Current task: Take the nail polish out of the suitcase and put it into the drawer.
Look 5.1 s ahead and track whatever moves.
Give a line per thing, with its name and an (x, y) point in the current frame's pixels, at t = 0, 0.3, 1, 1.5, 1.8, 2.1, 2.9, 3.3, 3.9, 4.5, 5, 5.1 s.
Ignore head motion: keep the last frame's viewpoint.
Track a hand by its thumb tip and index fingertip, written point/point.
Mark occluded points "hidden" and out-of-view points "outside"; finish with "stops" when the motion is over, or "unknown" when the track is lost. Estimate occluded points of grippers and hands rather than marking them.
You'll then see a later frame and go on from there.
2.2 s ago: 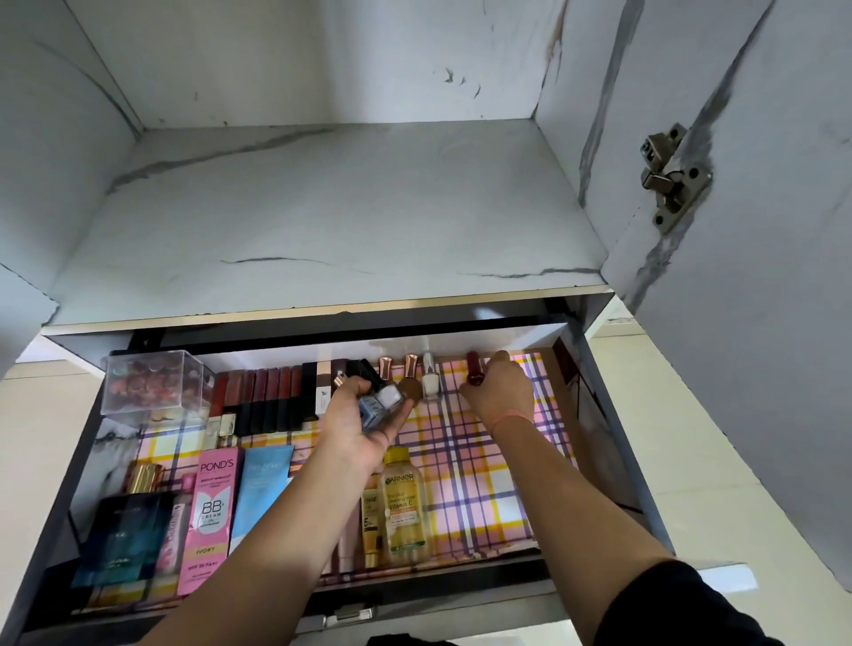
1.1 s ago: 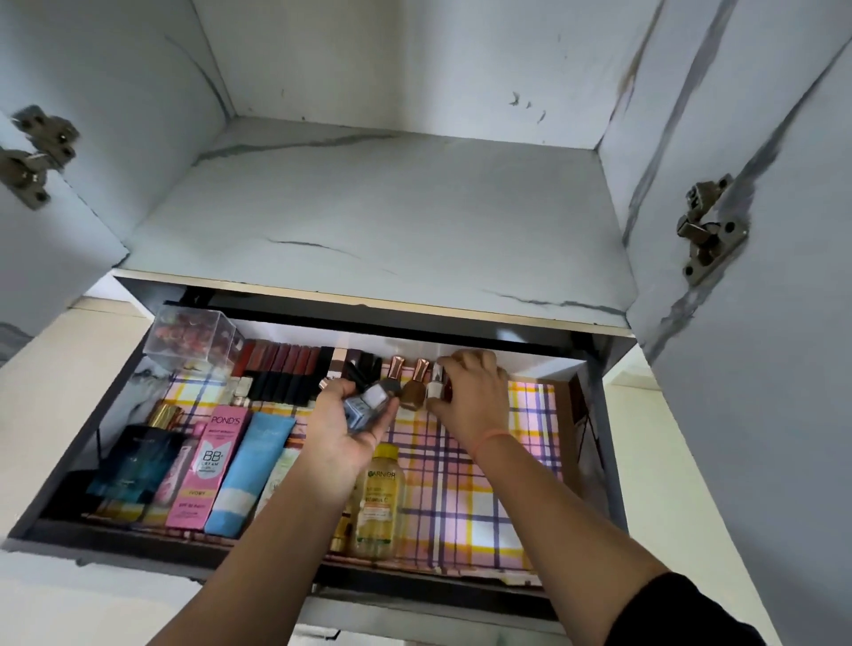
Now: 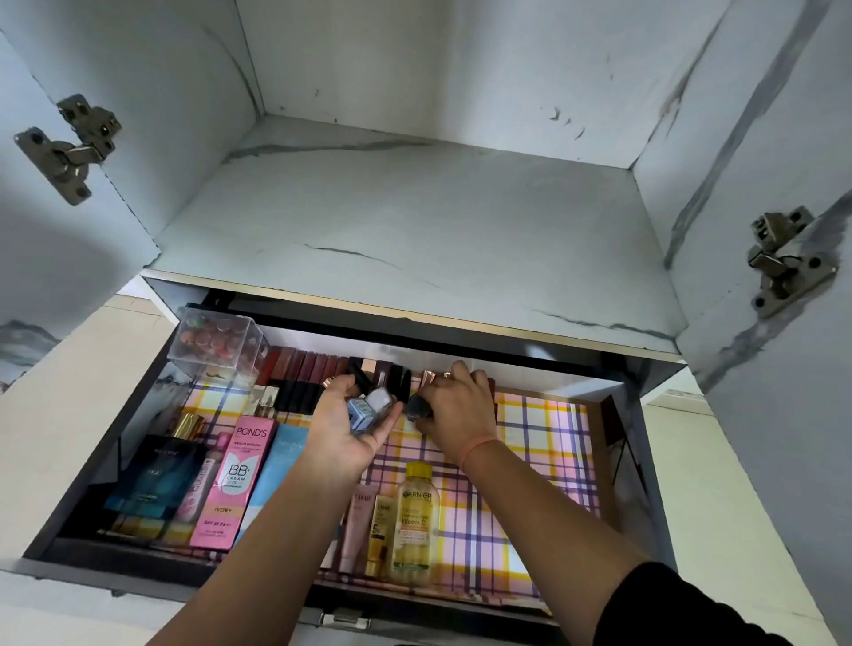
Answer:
blue nail polish bottle with copper cap: (357, 412) (355, 409) (406, 394) (434, 384) (514, 407) (506, 411) stops
pale nail polish bottle with black cap: (374, 394) (372, 391) (433, 379) (448, 371) (441, 397) (443, 399) (486, 397) (537, 398) (536, 420) (524, 416) (533, 409) (537, 403)
left hand: (363, 373)/(375, 384) (360, 371)/(373, 384) (390, 360)/(431, 373) (394, 355)/(454, 368) (412, 361)/(442, 378) (431, 365)/(452, 377) (460, 362)/(497, 388) (496, 362)/(522, 382) (508, 399)/(513, 397) (500, 397)/(505, 398) (488, 408)/(493, 406) (484, 413)/(487, 409)
right hand: (414, 409)/(420, 392) (413, 405)/(412, 388) (431, 383)/(437, 360) (433, 399)/(438, 380) (515, 414)/(511, 407) (506, 415)/(507, 416) (481, 408)/(492, 397) (544, 415)/(533, 404) (554, 429)/(547, 422) (548, 423)/(537, 408) (539, 400)/(531, 396) (529, 404)/(521, 403)

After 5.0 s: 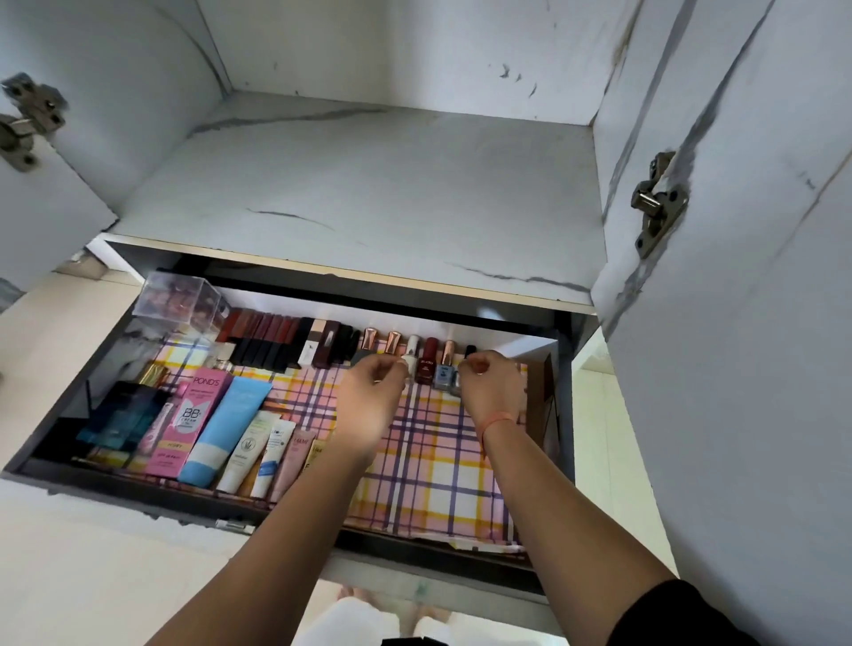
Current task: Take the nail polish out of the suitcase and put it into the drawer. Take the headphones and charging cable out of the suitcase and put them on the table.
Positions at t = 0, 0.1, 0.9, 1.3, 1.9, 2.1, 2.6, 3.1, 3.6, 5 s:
pale nail polish bottle with black cap: (463, 369) (464, 362) (413, 428) (413, 428) hidden hidden hidden hidden hidden hidden
white drawer with plaid liner: (309, 424) (309, 424) (296, 455) (289, 450) (329, 356) (345, 320) (352, 308) stops
left marble-patterned cabinet door: (40, 220) (40, 220) (40, 220) (40, 220) (40, 220) (40, 220) (40, 220) (40, 220) (40, 220) outside
left hand: (401, 364)/(408, 362) (393, 368)/(400, 365) (147, 559)/(127, 501) (146, 562)/(80, 511) (237, 381)/(187, 336) (266, 325)/(213, 284) (282, 304)/(226, 260) (198, 306)/(209, 292) unknown
right hand: (467, 360)/(463, 357) (454, 363)/(448, 362) (262, 560)/(372, 541) (236, 563)/(377, 586) (344, 387)/(416, 377) (371, 349)/(430, 324) (379, 328)/(432, 295) (321, 316)/(325, 290) outside outside

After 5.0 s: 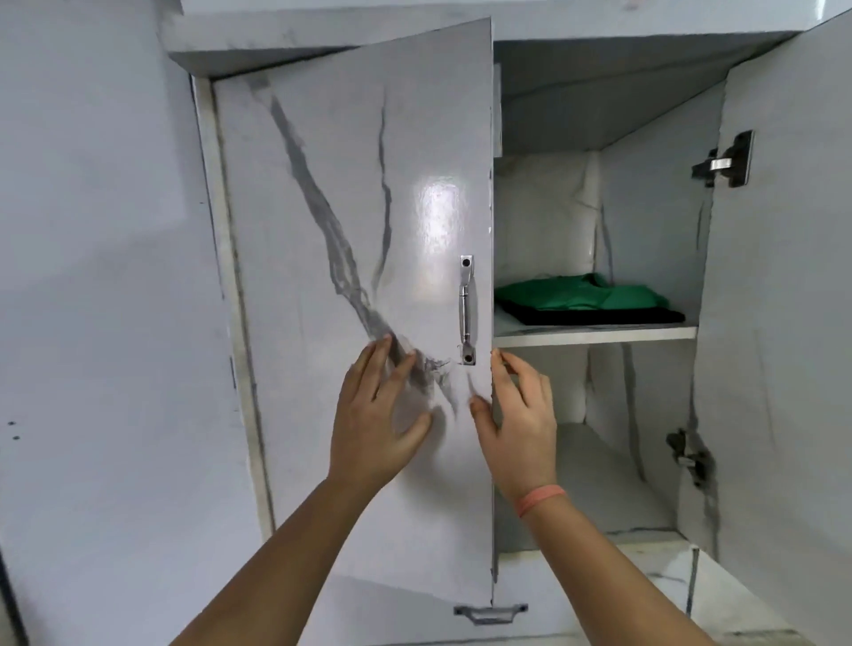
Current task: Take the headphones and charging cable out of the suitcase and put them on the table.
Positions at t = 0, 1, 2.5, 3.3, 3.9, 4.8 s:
left marble-patterned cabinet door: (366, 320) (364, 297) (405, 306) stops
right marble-patterned cabinet door: (785, 333) (785, 333) outside (622, 294) (609, 309) (609, 309)
left hand: (429, 406)/(412, 350) (460, 385)/(455, 358) (826, 447)/outside (513, 372)/(488, 335) (505, 365)/(490, 345) unknown
right hand: (483, 394)/(496, 354) (492, 383)/(488, 362) outside (528, 347)/(536, 314) (534, 361)/(545, 324) unknown

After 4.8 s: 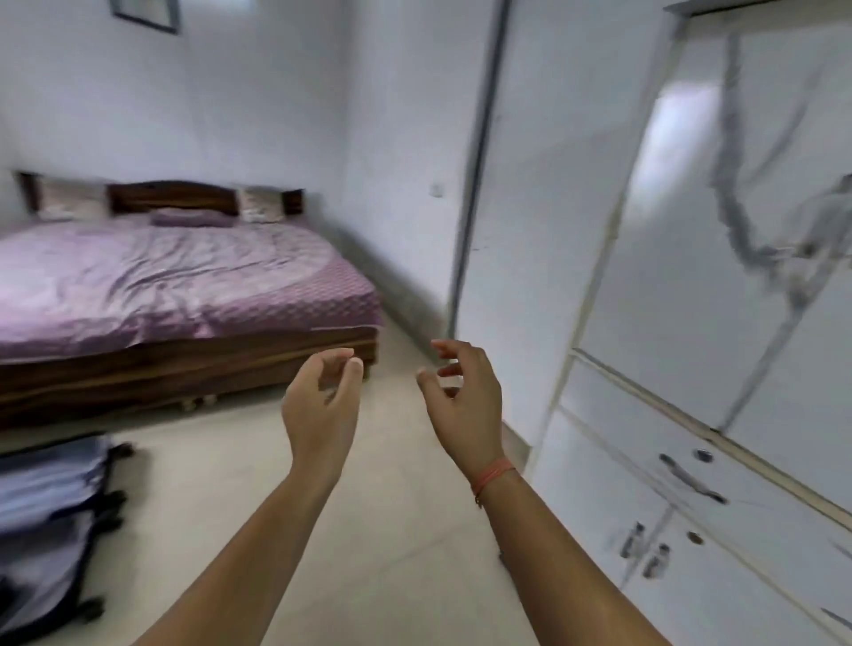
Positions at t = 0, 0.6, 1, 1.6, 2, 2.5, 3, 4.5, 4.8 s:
left hand: (355, 357)/(356, 349) outside outside outside outside outside outside outside outside
right hand: (423, 368)/(430, 339) outside outside outside outside outside outside outside outside

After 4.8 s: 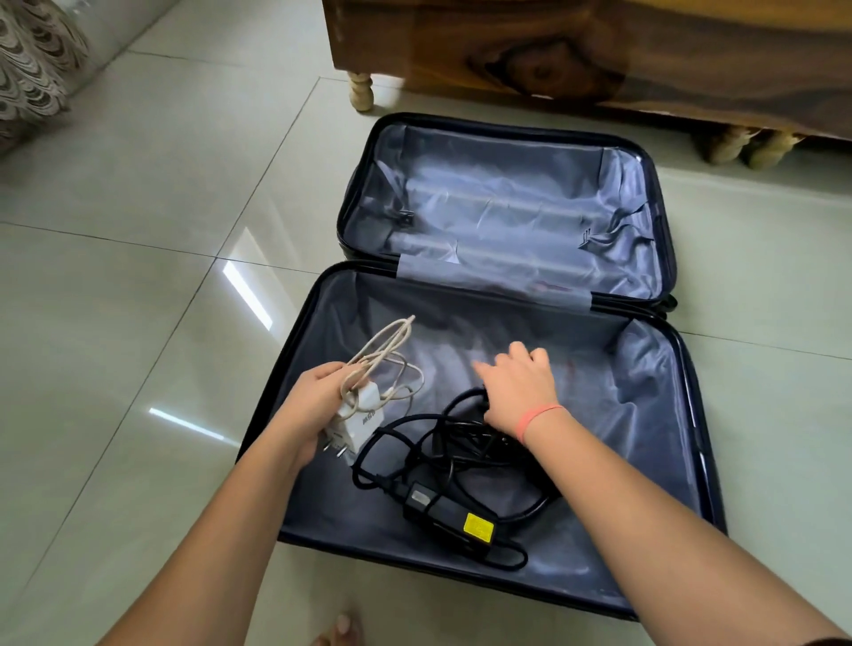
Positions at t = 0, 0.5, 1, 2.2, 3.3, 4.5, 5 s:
white charger with cable: (365, 404) (374, 396) (387, 379) (409, 429) (394, 418) hidden hidden
black over-ear headphones: (506, 446) (540, 473) (534, 388) (514, 415) (578, 373) hidden hidden
black power adapter with cord and yellow sticker: (450, 512) (442, 508) (477, 474) (468, 499) (487, 526) stops
left hand: (370, 380)/(370, 386) (384, 369)/(380, 371) (392, 360)/(401, 362) (427, 419)/(430, 415) (402, 403)/(413, 393) unknown
right hand: (492, 389)/(477, 361) (528, 437)/(538, 402) (507, 372)/(524, 295) (500, 371)/(544, 340) (568, 323)/(617, 289) unknown

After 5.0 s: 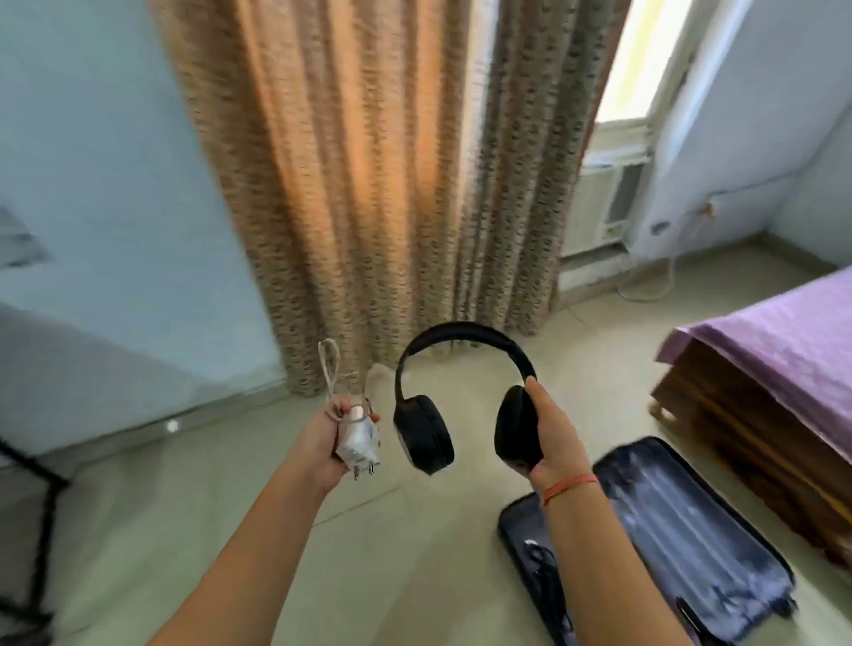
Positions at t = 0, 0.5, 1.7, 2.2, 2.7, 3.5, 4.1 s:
white charger with cable: (354, 429) outside outside outside outside outside outside
black over-ear headphones: (466, 400) (9, 434) outside outside outside outside outside
left hand: (353, 411)/(362, 414) outside outside outside outside outside outside
right hand: (523, 376)/(507, 396) outside outside outside outside outside outside

